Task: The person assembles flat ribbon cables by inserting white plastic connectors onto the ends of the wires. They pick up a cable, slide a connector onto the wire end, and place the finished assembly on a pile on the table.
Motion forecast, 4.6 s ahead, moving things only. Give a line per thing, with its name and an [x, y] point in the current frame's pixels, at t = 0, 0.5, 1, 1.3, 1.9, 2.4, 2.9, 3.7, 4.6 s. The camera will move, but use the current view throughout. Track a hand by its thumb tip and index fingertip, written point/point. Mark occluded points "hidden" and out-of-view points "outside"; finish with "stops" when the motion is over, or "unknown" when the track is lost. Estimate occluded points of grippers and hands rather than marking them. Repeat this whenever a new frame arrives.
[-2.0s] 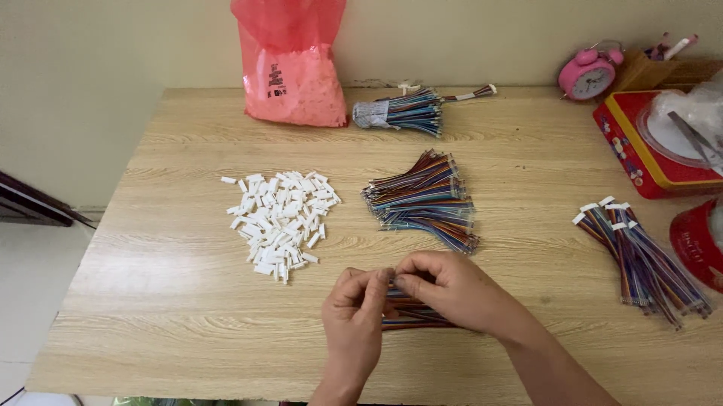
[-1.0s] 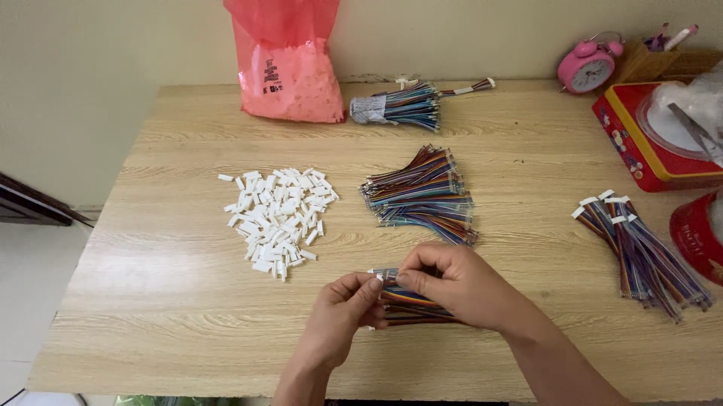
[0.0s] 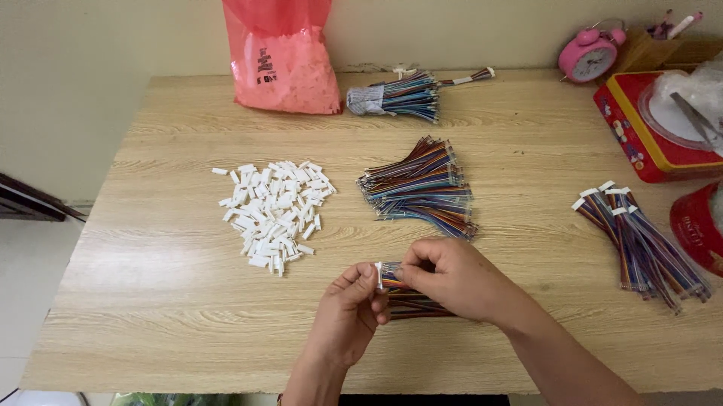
multicolored ribbon cable: [401, 271] [403, 271] [403, 271] [403, 272] [404, 271] [424, 274] [427, 273] [434, 257] [434, 257]
white plastic connector: [378, 274] [380, 273] [381, 272] [380, 271] [381, 271] [382, 268] [388, 274] [382, 254] [382, 254]
left hand: [369, 268]/[375, 276] [372, 269]/[383, 278] [373, 269]/[387, 273] [376, 271]/[388, 271] [378, 272]/[389, 272] [380, 273]/[391, 269] [386, 278]/[393, 281] [373, 272]/[363, 260] [384, 279]/[378, 259]
right hand: [400, 272]/[412, 280] [401, 272]/[413, 278] [401, 276]/[413, 279] [400, 275]/[412, 280] [401, 277]/[412, 279] [400, 274]/[411, 275] [407, 280]/[419, 277] [473, 208]/[482, 203] [485, 183]/[498, 189]

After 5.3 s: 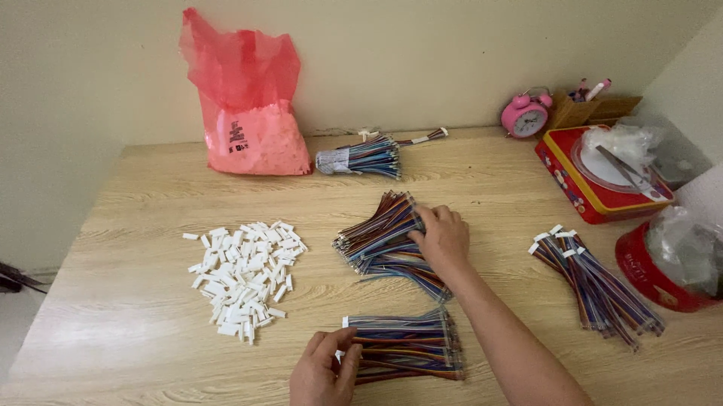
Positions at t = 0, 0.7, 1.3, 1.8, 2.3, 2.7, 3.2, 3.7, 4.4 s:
multicolored ribbon cable: hidden [392, 231] [399, 211] [393, 231] [371, 243] [333, 333] [337, 294] [337, 304] [348, 307]
left hand: [357, 348]/[352, 327] [356, 346]/[352, 326] [361, 356]/[359, 338] [360, 352]/[359, 335] [366, 344]/[364, 327] [370, 326]/[371, 305] [366, 313]/[372, 320] [351, 308]/[358, 326] [303, 297]/[310, 311]
right hand: [409, 236]/[418, 209] [416, 235]/[424, 218] [436, 211]/[434, 210] [436, 240]/[427, 236] [403, 250]/[401, 252] [392, 316]/[375, 301] [382, 320]/[371, 324] [390, 324]/[387, 331] [398, 299]/[408, 277]

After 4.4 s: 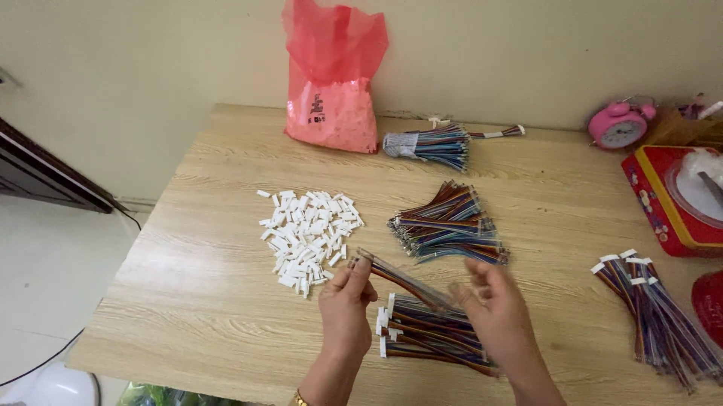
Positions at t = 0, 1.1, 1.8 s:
left hand: [365, 263]/[369, 277] [400, 287]/[408, 283] [392, 291]/[402, 287]
right hand: [454, 283]/[467, 265] [410, 297]/[404, 298] [405, 300]/[396, 299]

